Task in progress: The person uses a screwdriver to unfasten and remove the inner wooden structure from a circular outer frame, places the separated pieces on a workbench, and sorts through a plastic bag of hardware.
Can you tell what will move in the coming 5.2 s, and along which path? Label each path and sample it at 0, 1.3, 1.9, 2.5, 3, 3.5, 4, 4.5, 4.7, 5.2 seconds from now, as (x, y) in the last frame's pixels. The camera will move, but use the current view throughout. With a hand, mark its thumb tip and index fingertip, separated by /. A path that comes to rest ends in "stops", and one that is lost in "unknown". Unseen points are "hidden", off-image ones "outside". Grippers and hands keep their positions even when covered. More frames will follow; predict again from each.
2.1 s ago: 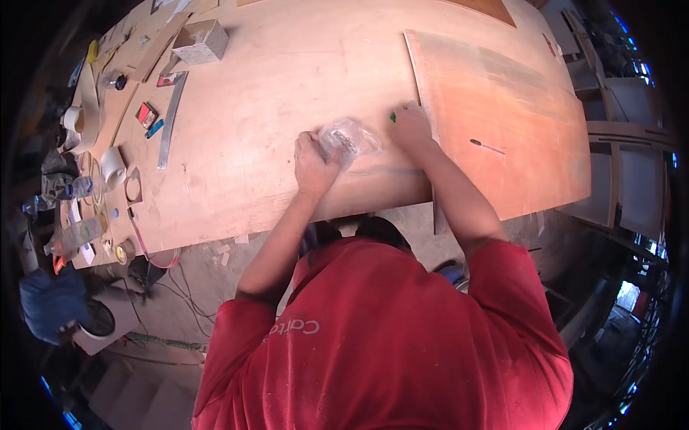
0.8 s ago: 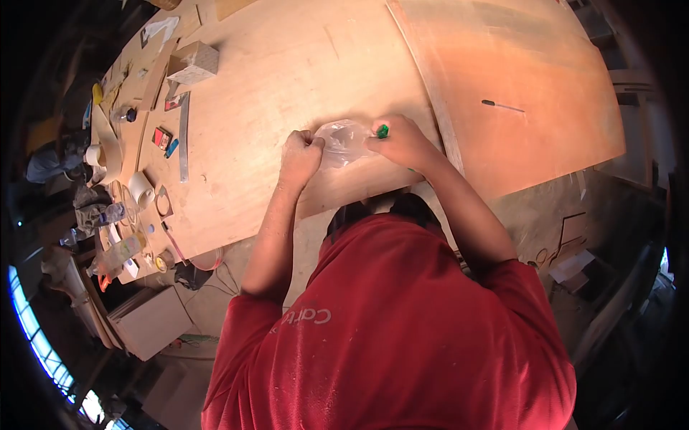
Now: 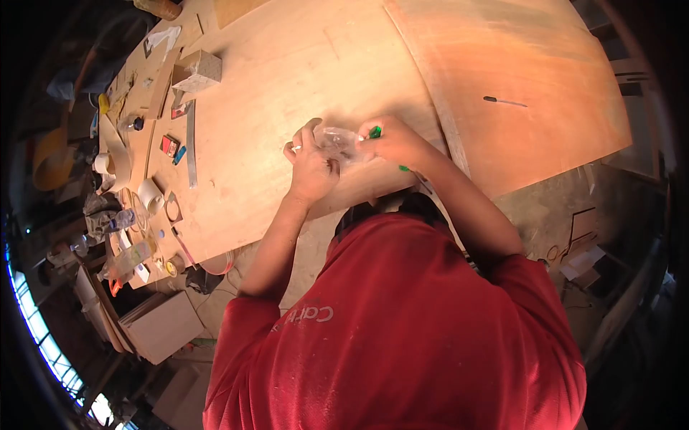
clear plastic bag of hardware: (341, 146) (565, 211) (616, 239) (644, 215) (652, 241) (653, 249) (658, 251) (661, 251) (667, 245) hidden
green and black screwdriver: (377, 134) (582, 220) (618, 244) (649, 229) (650, 254) (624, 309) (604, 340) hidden hidden hidden
pen with black cap: (505, 102) (520, 108) (520, 81) (622, 196) (634, 215) (641, 230) (643, 238) hidden hidden hidden
left hand: (328, 162)/(339, 147) (553, 148)/(554, 125) (560, 118)/(563, 112) (632, 220)/(634, 219) (650, 237)/(649, 241) (652, 249)/(651, 250) (656, 254)/(654, 253) (662, 254)/(660, 256) (667, 243)/(665, 245) (669, 240)/(668, 240)
right hand: (357, 148)/(361, 147) (572, 221)/(567, 211) (617, 242)/(618, 237) (650, 227)/(649, 224) (650, 253)/(650, 252) (624, 316)/(622, 314) (603, 340)/(603, 340) (657, 259)/(658, 256) (667, 248)/(667, 246) unknown

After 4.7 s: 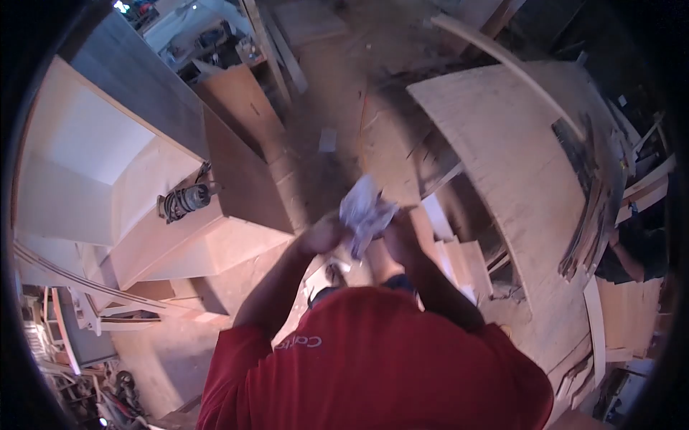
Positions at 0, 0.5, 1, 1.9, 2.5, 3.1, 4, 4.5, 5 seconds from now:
clear plastic bag of hardware: (364, 212) (327, 82) (336, 15) outside outside outside outside outside outside
pen with black cap: hidden hidden (347, 2) outside outside outside outside outside outside
left hand: (360, 234)/(370, 218) (338, 104)/(339, 100) (330, 26)/(332, 34) outside outside outside outside outside outside
right hand: (378, 215)/(368, 214) (322, 83)/(320, 67) outside/(337, 5) outside outside outside outside outside outside

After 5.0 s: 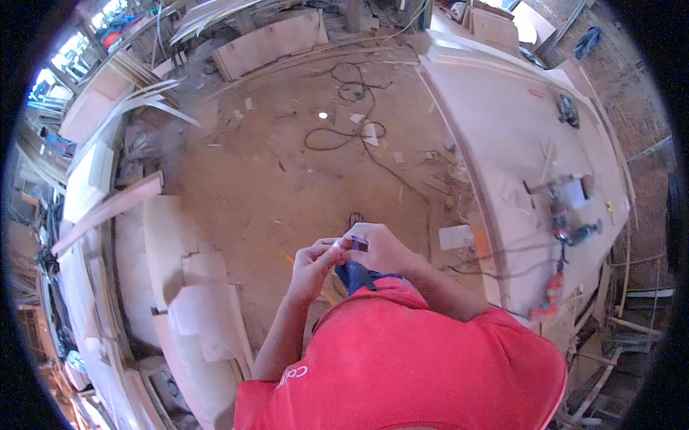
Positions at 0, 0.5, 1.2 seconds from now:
clear plastic bag of hardware: (341, 245) (271, 74) (322, 12)
pen with black cap: (358, 243) (277, 73) (326, 10)
left hand: (339, 250)/(347, 248) (273, 72)/(276, 72) (318, 13)/(321, 16)
right hand: (349, 254)/(346, 247) (275, 76)/(276, 74) (321, 10)/(325, 11)

